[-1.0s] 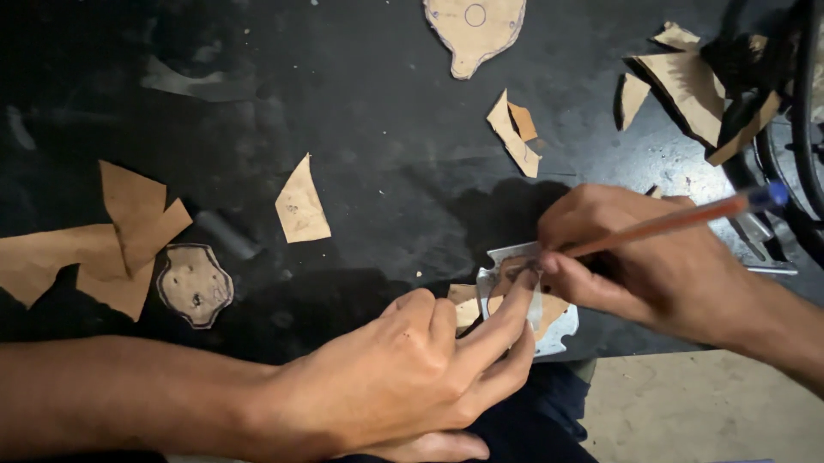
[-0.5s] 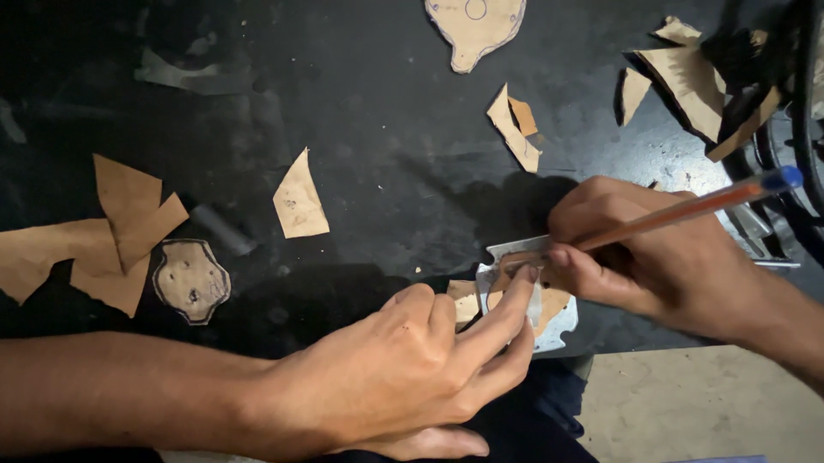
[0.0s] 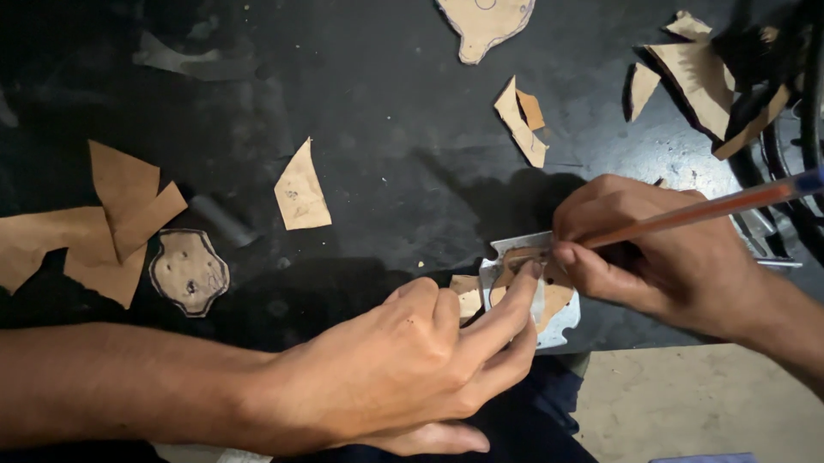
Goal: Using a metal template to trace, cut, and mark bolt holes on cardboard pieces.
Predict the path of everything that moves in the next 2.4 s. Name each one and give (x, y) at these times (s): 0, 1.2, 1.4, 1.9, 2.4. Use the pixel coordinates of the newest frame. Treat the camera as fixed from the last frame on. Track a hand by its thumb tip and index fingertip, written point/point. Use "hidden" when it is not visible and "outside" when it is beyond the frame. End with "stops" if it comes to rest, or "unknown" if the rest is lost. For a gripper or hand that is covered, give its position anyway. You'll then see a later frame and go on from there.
orange ballpoint pen with blue end: (689, 215) (681, 245) (680, 256) (677, 271) (661, 293)
right hand: (565, 256)/(566, 242) (565, 274)/(567, 253) (561, 283)/(564, 262) (554, 294)/(561, 283) (551, 322)/(553, 311)

